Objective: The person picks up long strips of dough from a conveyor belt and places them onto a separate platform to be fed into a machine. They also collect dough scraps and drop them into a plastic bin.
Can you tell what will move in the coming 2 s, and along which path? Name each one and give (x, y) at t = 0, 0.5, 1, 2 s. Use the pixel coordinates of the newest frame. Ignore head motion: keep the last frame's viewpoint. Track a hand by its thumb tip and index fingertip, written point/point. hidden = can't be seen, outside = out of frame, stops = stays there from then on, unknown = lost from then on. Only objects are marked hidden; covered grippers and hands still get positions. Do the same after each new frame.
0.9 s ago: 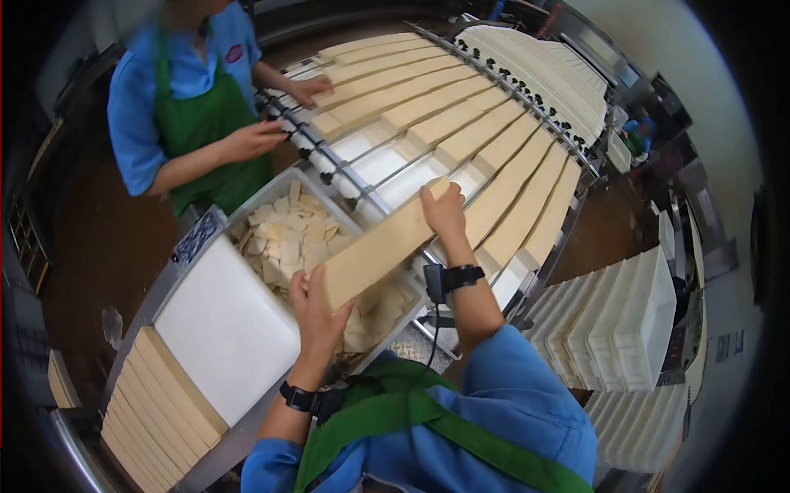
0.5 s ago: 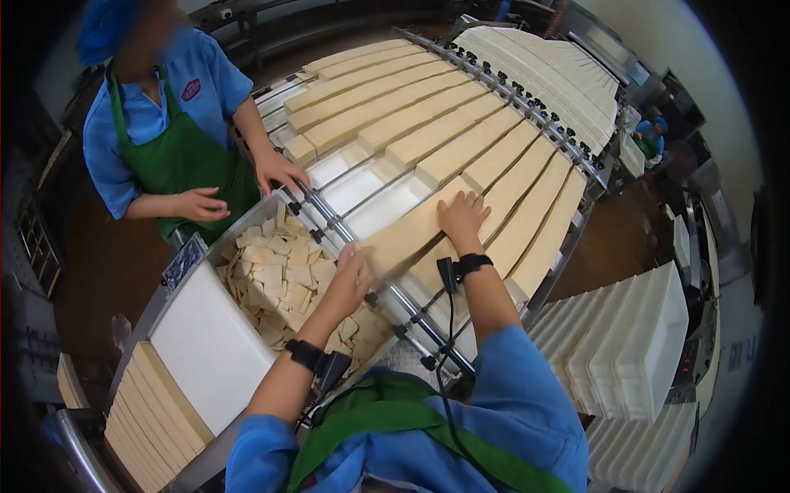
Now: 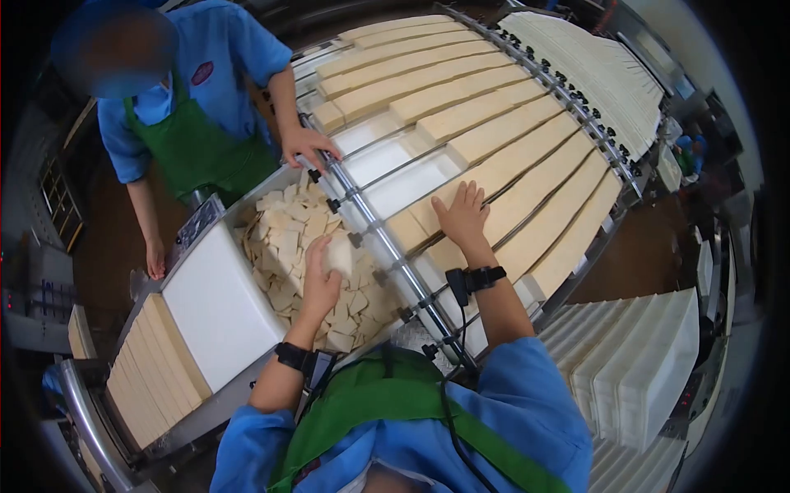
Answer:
left hand: (332, 272)/(330, 238) (302, 356)/(288, 330) (273, 365)/(270, 350) (196, 390)/(184, 398)
right hand: (431, 202)/(465, 183) (382, 238)/(398, 202) (349, 278)/(342, 247) (182, 340)/(177, 332)

